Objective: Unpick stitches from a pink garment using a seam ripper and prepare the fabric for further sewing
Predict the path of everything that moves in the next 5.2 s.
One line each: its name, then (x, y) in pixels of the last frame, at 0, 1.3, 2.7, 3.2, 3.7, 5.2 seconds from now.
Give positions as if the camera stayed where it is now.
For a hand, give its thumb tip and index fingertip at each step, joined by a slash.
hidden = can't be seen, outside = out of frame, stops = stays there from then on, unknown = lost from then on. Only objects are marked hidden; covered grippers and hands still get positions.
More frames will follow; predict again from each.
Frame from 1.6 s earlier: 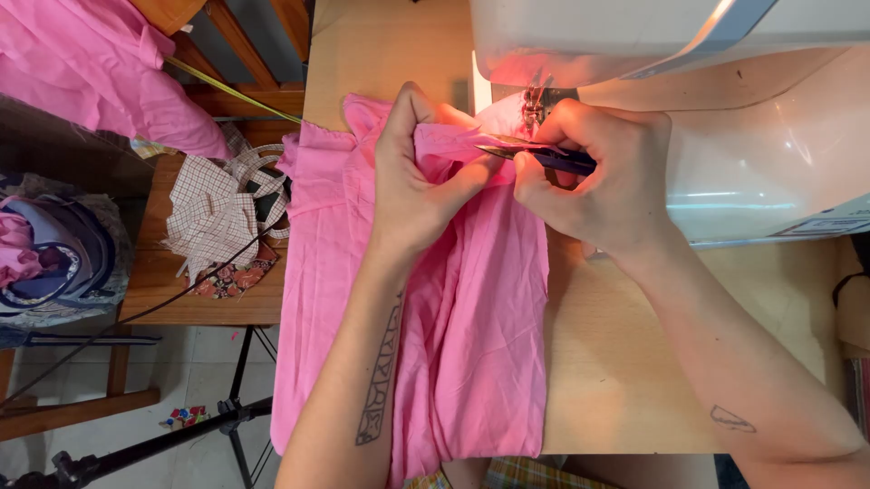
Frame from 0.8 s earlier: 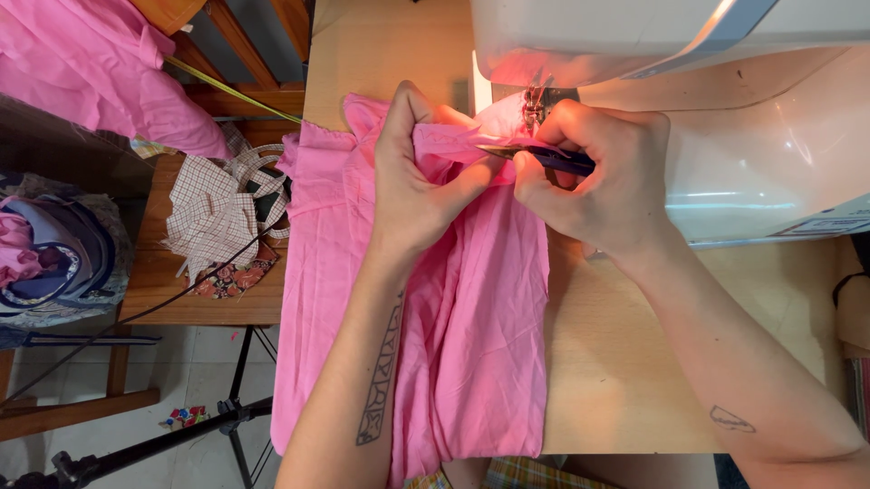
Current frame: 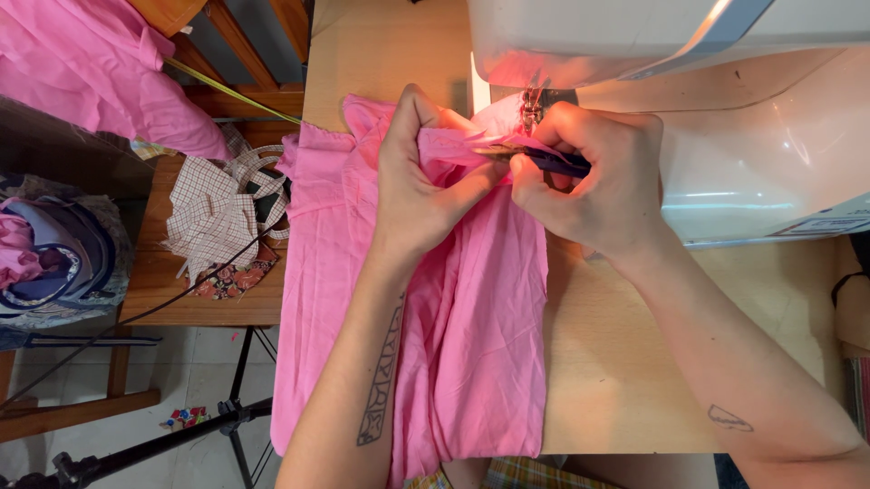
left hand: (500, 162)/(443, 147) (511, 162)/(456, 157) (497, 156)/(459, 153) (496, 160)/(445, 154) (483, 146)/(459, 153) (498, 163)/(456, 150)
right hand: (524, 166)/(549, 171) (524, 162)/(557, 171) (531, 169)/(549, 165) (528, 161)/(550, 167) (541, 153)/(560, 159) (520, 166)/(544, 165)

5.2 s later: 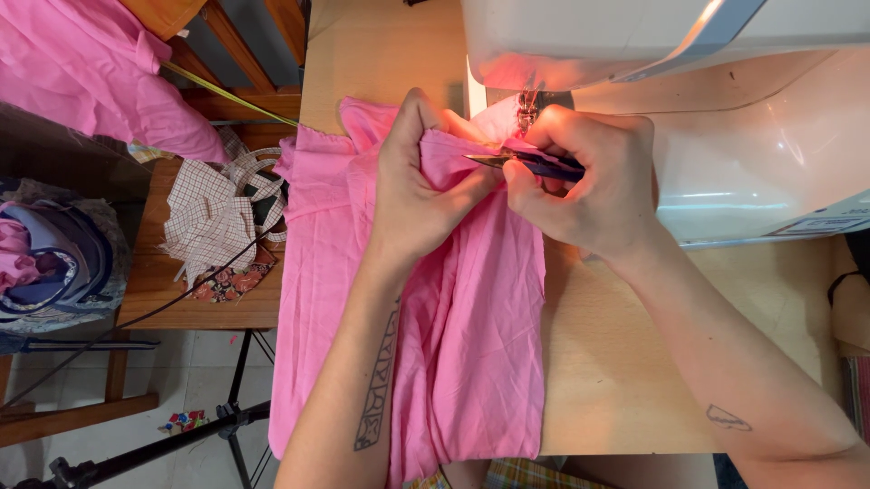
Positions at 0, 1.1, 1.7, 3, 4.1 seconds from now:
dark blue thread snips: (533, 163) (531, 164) (538, 160) (586, 250) (583, 277)
left hand: (493, 164)/(451, 151) (510, 164)/(452, 156) (507, 159)/(446, 153) (508, 155)/(500, 130) (477, 177)/(456, 189)
right hand: (516, 167)/(540, 166) (512, 169)/(544, 175) (522, 155)/(556, 173) (617, 257)/(636, 264) (581, 237)/(592, 245)

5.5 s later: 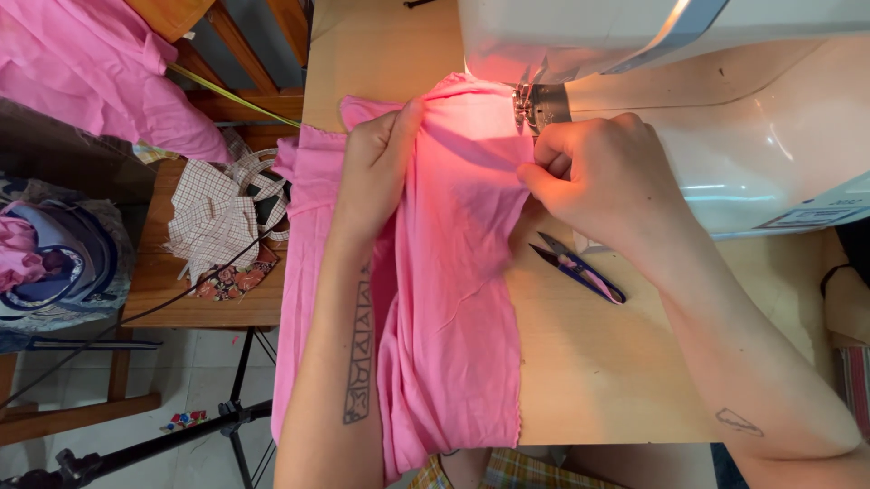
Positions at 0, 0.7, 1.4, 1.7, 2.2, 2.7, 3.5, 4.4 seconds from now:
pink garment: (424, 285) (437, 288) (436, 286) (435, 290) (437, 290) (437, 286) (442, 279) (443, 279)
left hand: (418, 105)/(385, 149) (464, 109)/(423, 138) (487, 126)/(492, 105) (487, 125)/(495, 106) (484, 124)/(486, 107) (494, 125)/(490, 105) (497, 125)/(493, 100) (488, 120)/(489, 89)
right hand: (538, 170)/(546, 185) (532, 173)/(539, 188) (512, 171)/(539, 180) (508, 179)/(505, 169) (512, 177)/(507, 160) (518, 138)/(500, 150) (524, 149)/(507, 171) (521, 150)/(505, 168)

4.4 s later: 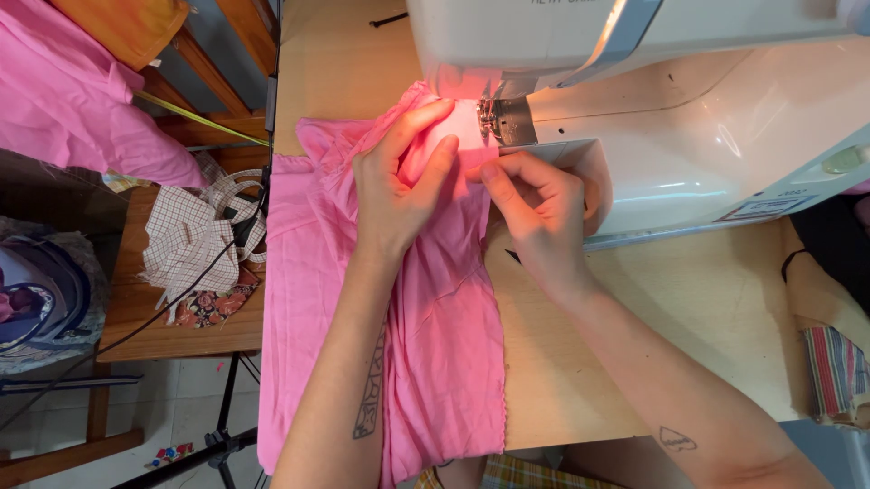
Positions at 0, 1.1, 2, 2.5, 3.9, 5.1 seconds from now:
pink garment: (419, 292) (416, 292) (418, 292) (420, 291) (399, 290) (418, 292)
left hand: (451, 135)/(450, 106) (433, 138)/(441, 104) (436, 138)/(440, 103) (439, 137)/(439, 104) (412, 150)/(375, 89) (434, 125)/(431, 122)
right hand: (485, 163)/(471, 180) (499, 198)/(478, 189) (520, 165)/(531, 169) (490, 175)/(524, 167) (487, 176)/(519, 177) (488, 179)/(515, 179)

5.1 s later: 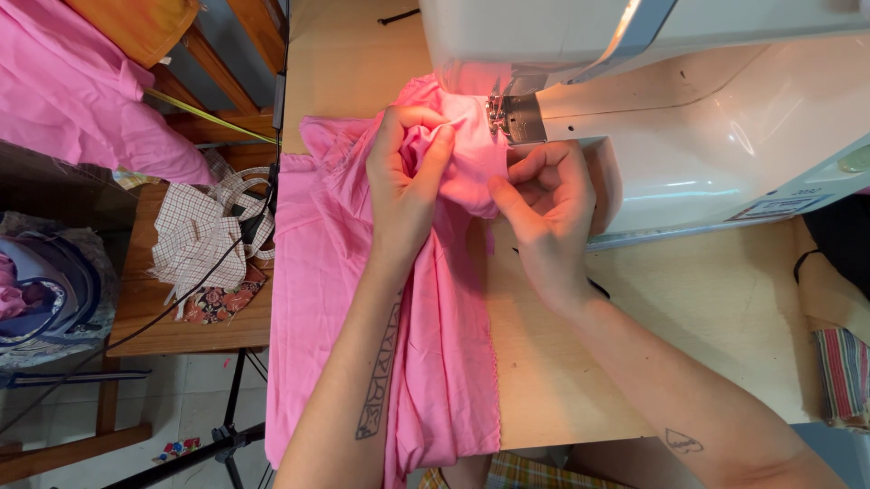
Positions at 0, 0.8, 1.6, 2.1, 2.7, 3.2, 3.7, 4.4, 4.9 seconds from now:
left hand: (443, 122)/(439, 119) (445, 122)/(442, 128) (448, 143)/(436, 138) (441, 130)/(435, 129) (433, 122)/(430, 126) (448, 129)/(425, 120) (440, 149)/(420, 114) (438, 123)/(395, 92) (439, 122)/(397, 92)

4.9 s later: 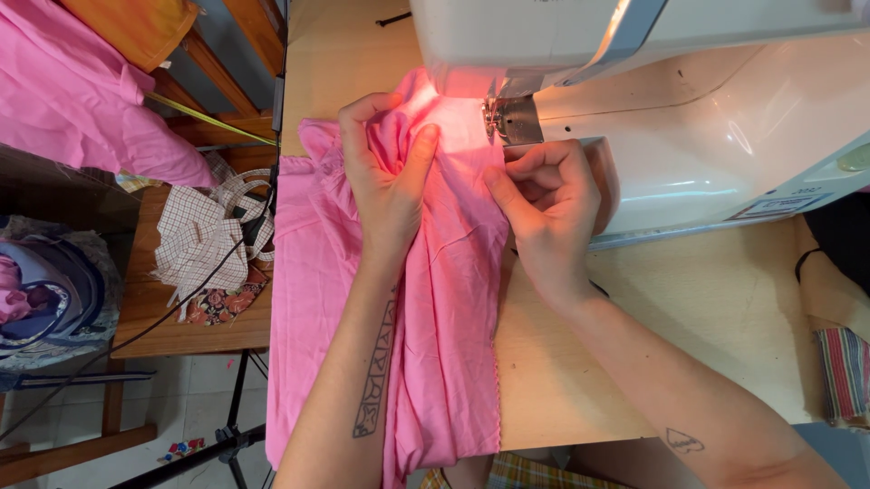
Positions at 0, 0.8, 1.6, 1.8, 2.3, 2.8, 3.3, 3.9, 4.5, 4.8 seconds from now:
left hand: (436, 124)/(393, 94) (429, 122)/(390, 96) (411, 235)/(396, 119) (395, 197)/(353, 83) (393, 136)/(383, 77) (393, 138)/(426, 99) (393, 135)/(431, 114) (456, 140)/(443, 109) (466, 151)/(455, 126) (466, 148)/(455, 122)
right hand: (489, 166)/(519, 170) (491, 167)/(518, 173) (495, 169)/(522, 178) (494, 170)/(520, 178) (489, 173)/(518, 181) (488, 172)/(519, 177) (482, 178)/(484, 175) (482, 178)/(479, 169) (485, 181)/(481, 173) (484, 181)/(483, 176)

